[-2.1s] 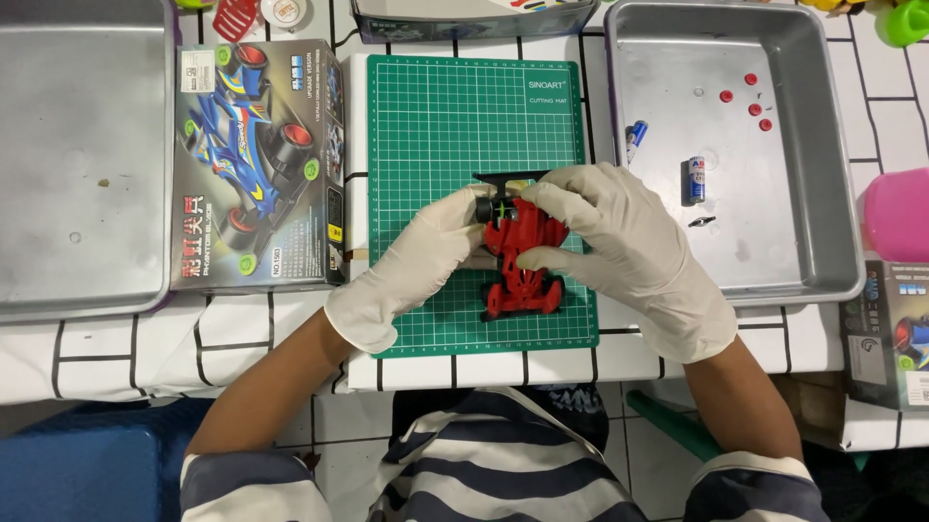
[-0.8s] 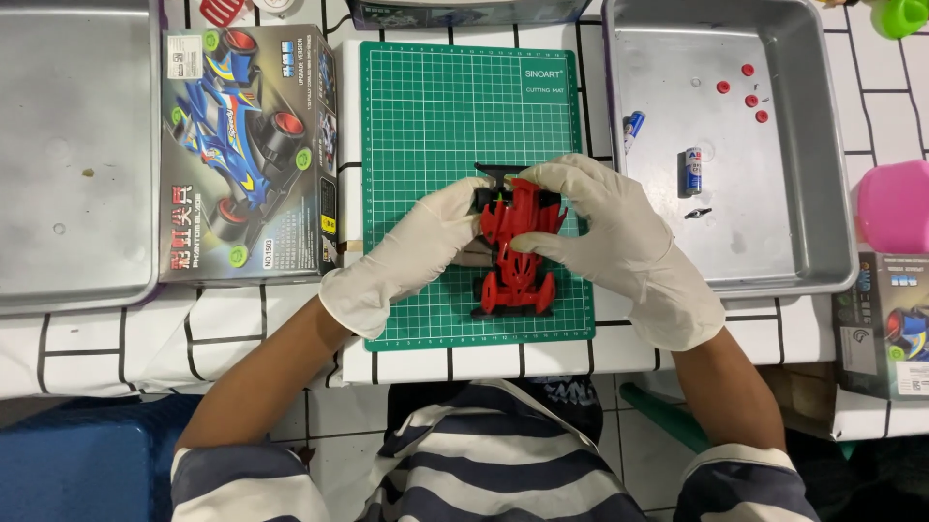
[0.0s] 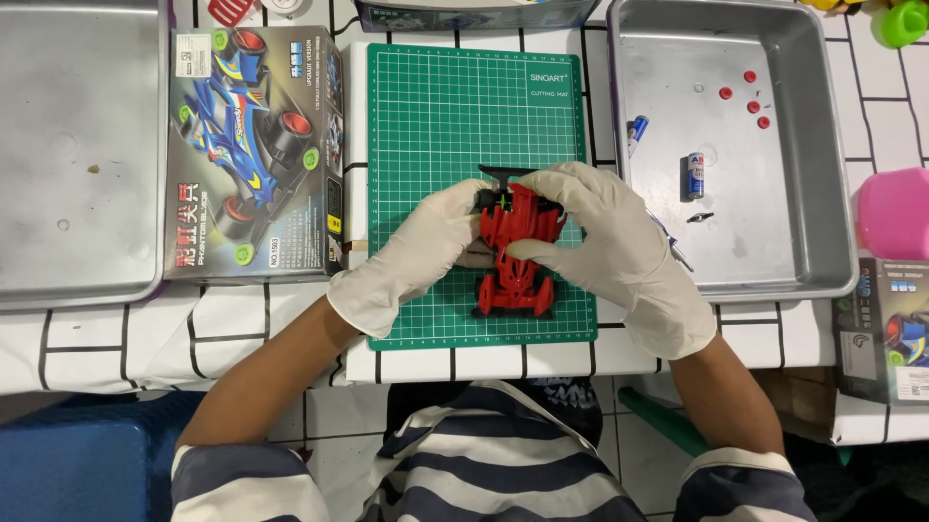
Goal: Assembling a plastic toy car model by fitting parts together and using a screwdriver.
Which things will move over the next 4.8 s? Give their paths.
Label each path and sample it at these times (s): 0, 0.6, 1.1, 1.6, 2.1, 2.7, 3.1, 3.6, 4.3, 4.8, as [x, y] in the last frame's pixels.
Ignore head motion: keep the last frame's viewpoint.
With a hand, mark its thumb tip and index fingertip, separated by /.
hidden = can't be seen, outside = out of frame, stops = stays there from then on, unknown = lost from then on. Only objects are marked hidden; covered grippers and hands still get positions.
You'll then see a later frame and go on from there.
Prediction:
left hand: [505, 216]/[519, 195] [505, 223]/[522, 200] [518, 217]/[531, 185] [493, 223]/[507, 200] [490, 225]/[517, 200] [494, 219]/[518, 201] [502, 219]/[518, 205] [492, 224]/[517, 203] [490, 227]/[517, 202] [479, 235]/[513, 195]
right hand: [511, 252]/[521, 184] [510, 267]/[515, 194] [521, 258]/[525, 189] [529, 237]/[543, 163] [525, 242]/[537, 171] [525, 242]/[533, 171] [524, 240]/[536, 169] [513, 245]/[527, 173] [528, 237]/[536, 169] [518, 242]/[527, 172]

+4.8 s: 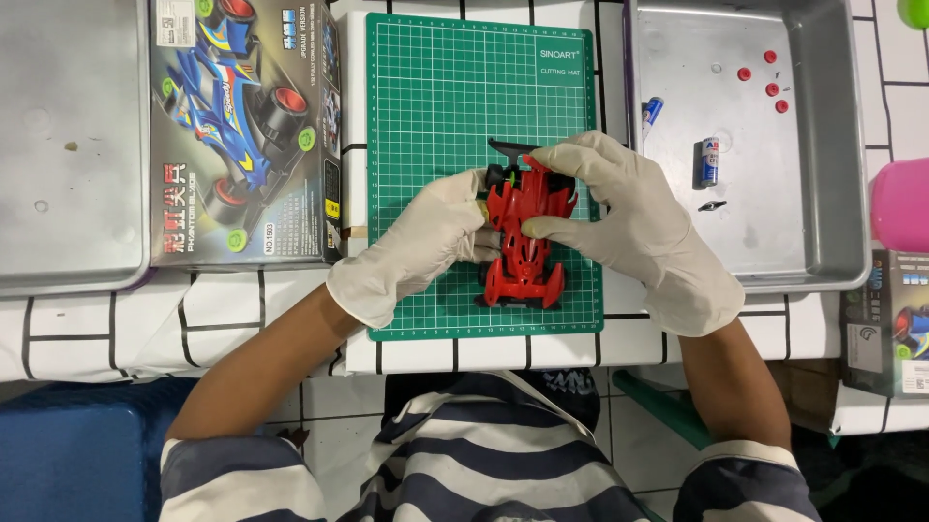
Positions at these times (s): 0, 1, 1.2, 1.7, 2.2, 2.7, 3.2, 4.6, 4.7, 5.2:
red and black toy car: [524, 226] [540, 203] [537, 203] [548, 227] [519, 215] [527, 212] [539, 212] stops
small black body clip: [711, 206] [711, 206] [711, 206] [711, 206] [711, 206] [716, 197] [720, 187] hidden hidden hidden
left hand: [484, 223]/[520, 181] [558, 240]/[541, 161] [555, 244]/[533, 147] [546, 249]/[547, 159] [542, 235]/[515, 161] [512, 213]/[534, 176] [546, 228]/[538, 163] [559, 216]/[559, 171] [553, 217]/[555, 173] [545, 203]/[555, 175]
right hand: [526, 232]/[537, 158] [534, 252]/[573, 184] [575, 267]/[610, 209] [549, 253]/[615, 164] [529, 279]/[576, 171] [705, 198]/[718, 201] [722, 201]/[724, 186] [574, 224]/[579, 218] [564, 222]/[574, 216] [549, 223]/[570, 217]

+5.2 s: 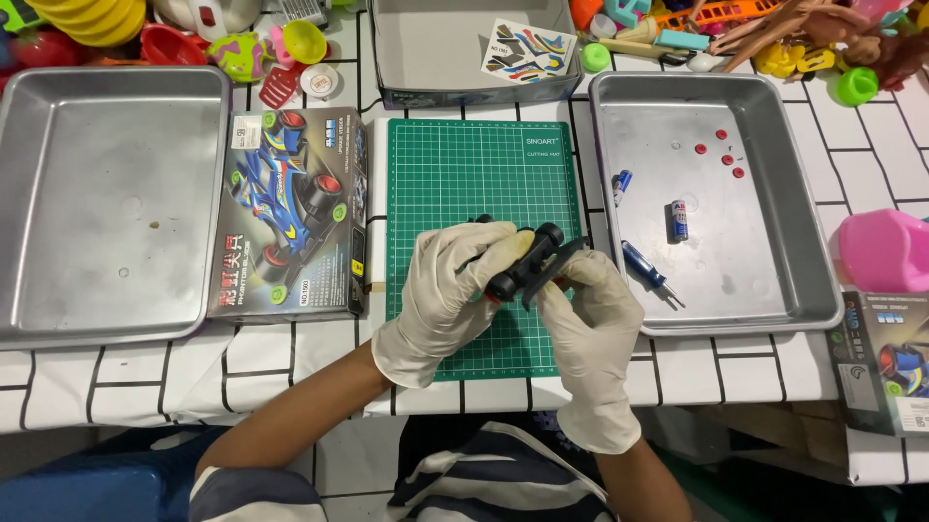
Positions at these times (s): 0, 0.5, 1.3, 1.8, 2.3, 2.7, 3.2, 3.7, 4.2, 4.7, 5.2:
red and black toy car: [528, 264] [519, 267] [530, 301] [527, 294] [534, 262] [513, 256] [529, 248] [518, 267] [514, 262] stops
small red roller: [737, 173] [737, 173] [737, 173] [737, 173] [737, 173] hidden hidden hidden [569, 286] [564, 275] [561, 297]
left hand: [528, 256]/[532, 234] [544, 287]/[525, 230] [553, 296]/[550, 266] [542, 283]/[544, 251] [555, 295]/[541, 238] [548, 263]/[522, 210] [558, 287]/[512, 198] [512, 301]/[534, 220] [509, 296]/[525, 212] stops
right hand: [534, 274]/[550, 268] [590, 290]/[620, 258] [564, 312]/[540, 261] [551, 300]/[545, 279] [588, 273]/[584, 221] [701, 185]/[713, 153] [735, 174]/[748, 153] [693, 209]/[704, 189] [563, 310]/[573, 282] [558, 307]/[565, 278] [559, 328]/[582, 294]

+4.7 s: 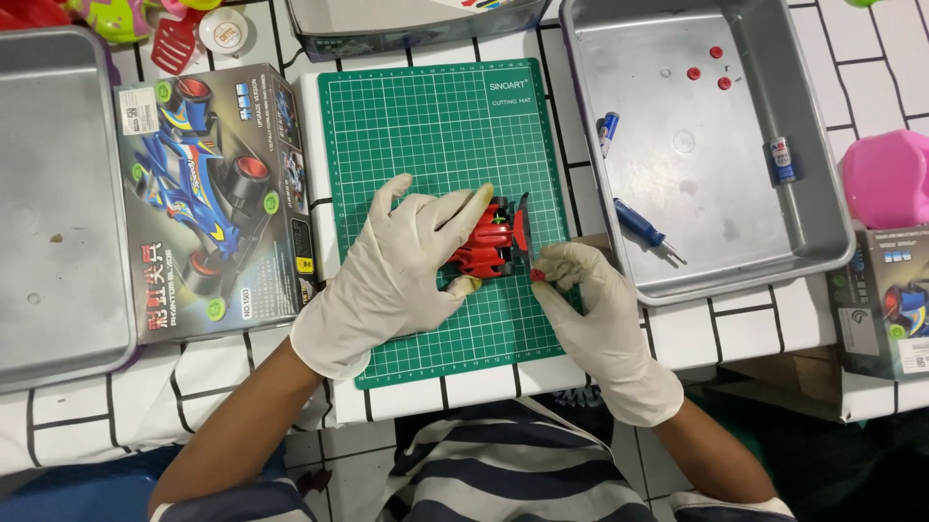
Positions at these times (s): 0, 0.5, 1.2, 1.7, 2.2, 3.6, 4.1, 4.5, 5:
red and black toy car: [482, 242] [484, 242] [485, 263] [476, 273] [478, 276] [476, 277] [480, 280] [502, 286] [495, 284]
small red roller: [537, 274] [533, 310] [533, 310] [533, 310] [533, 310] [533, 310] [533, 310] [554, 347] [511, 351]
small red roller: [724, 83] [724, 83] [696, 103] [670, 122] hidden [537, 243] [544, 247] [556, 252] [556, 278]
left hand: [480, 276]/[484, 188] [483, 276]/[486, 185] [505, 319]/[485, 204] [502, 315]/[485, 227] [501, 312]/[492, 230] [499, 314]/[489, 230] [501, 325]/[492, 233] [543, 349]/[494, 248] [499, 311]/[506, 244]
right hand: [538, 286]/[543, 253] [540, 309]/[562, 272] [727, 86]/[732, 65] [678, 124]/[691, 88] [550, 244]/[553, 211] [545, 257]/[545, 191] [545, 268]/[557, 207] [645, 233]/[652, 176] [705, 71]/[702, 53]

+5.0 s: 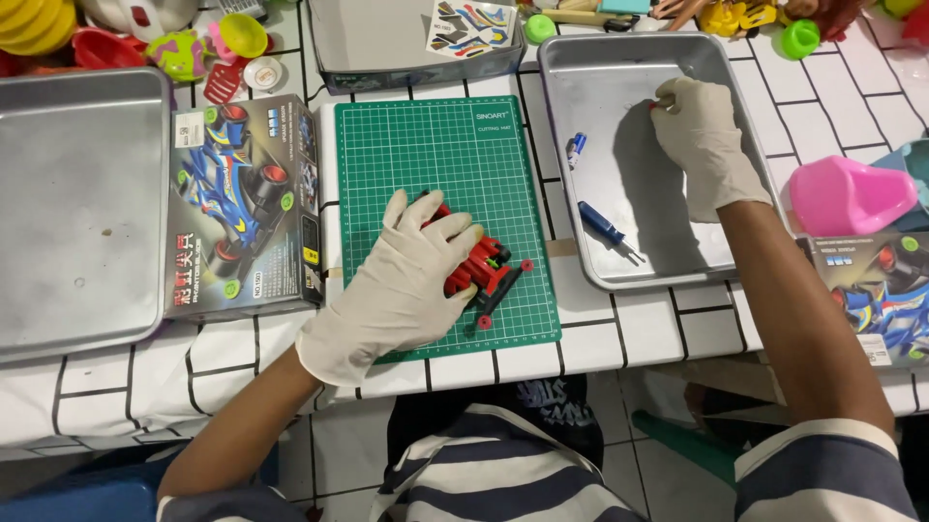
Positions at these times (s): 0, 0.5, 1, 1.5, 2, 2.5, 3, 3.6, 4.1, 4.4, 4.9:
red and black toy car: [472, 267] [448, 256] [439, 249] [444, 244] [440, 254] [441, 263] [439, 260] [476, 243] stops
small red roller: [483, 322] [432, 324] [388, 327] [388, 327] [388, 327] [388, 327] [388, 327] hidden hidden hidden hidden
small red roller: [525, 265] [495, 309] [489, 302] [489, 302] [421, 337] [493, 313] stops
small red roller: [653, 104] [656, 100] [658, 96] [661, 92] [510, 258] [507, 257] [506, 257] [519, 195] stops
left hand: [474, 289]/[481, 234] [443, 268]/[429, 267] [424, 255]/[381, 281] [468, 237]/[409, 263] [453, 271]/[428, 240] [440, 280]/[431, 254] [442, 278]/[430, 250] [458, 241]/[413, 270] [390, 335]/[397, 328] [417, 305]/[429, 294] [427, 307]/[433, 290]
right hand: [661, 108]/[658, 95] [652, 103]/[655, 91] [663, 102]/[658, 90] [680, 97]/[660, 68] [511, 264]/[507, 234] [507, 261]/[505, 228] [500, 263]/[502, 226] [529, 288]/[535, 248] [524, 297]/[531, 258] stops

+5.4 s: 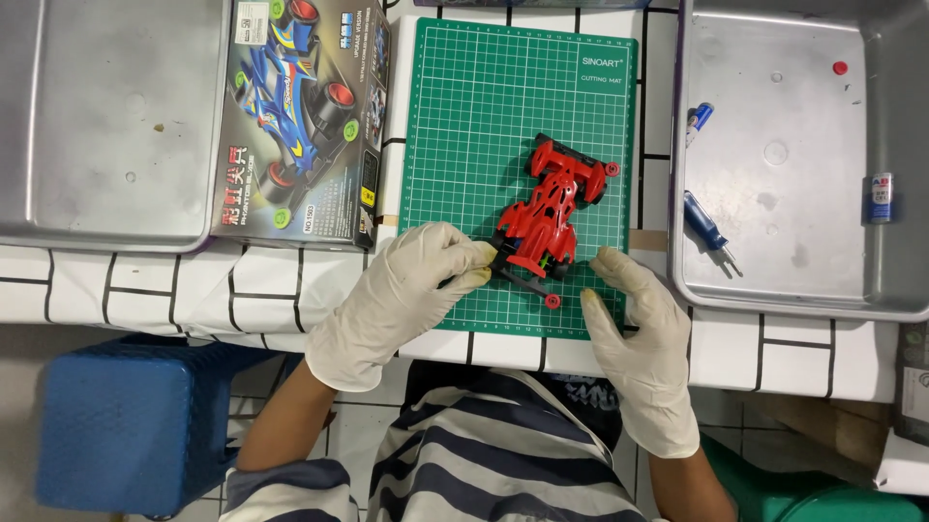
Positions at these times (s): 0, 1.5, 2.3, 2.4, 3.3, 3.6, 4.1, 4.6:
red and black toy car: [547, 213] [547, 213] [525, 215] [528, 217] [523, 219] [525, 217] [532, 217] [547, 213]
small red roller: hidden [569, 318] [600, 286] [599, 275] [584, 237] [587, 236] [602, 234] [614, 159]
small red roller: [552, 300] [552, 300] [556, 161] [559, 160] [559, 160] [559, 160] [570, 159] hidden
left hand: [485, 274]/[493, 254] [521, 293]/[539, 278] [520, 265]/[506, 179] [540, 267]/[523, 160] [513, 258]/[520, 171] [511, 262]/[522, 172] [539, 242]/[527, 141] [580, 172]/[520, 115]
right hand: [586, 293]/[602, 252] [568, 323]/[589, 295] [596, 292]/[629, 255] [596, 285]/[624, 247] [585, 248]/[603, 213] [610, 293]/[633, 265] [853, 66]/[854, 42] [882, 71]/[875, 61]

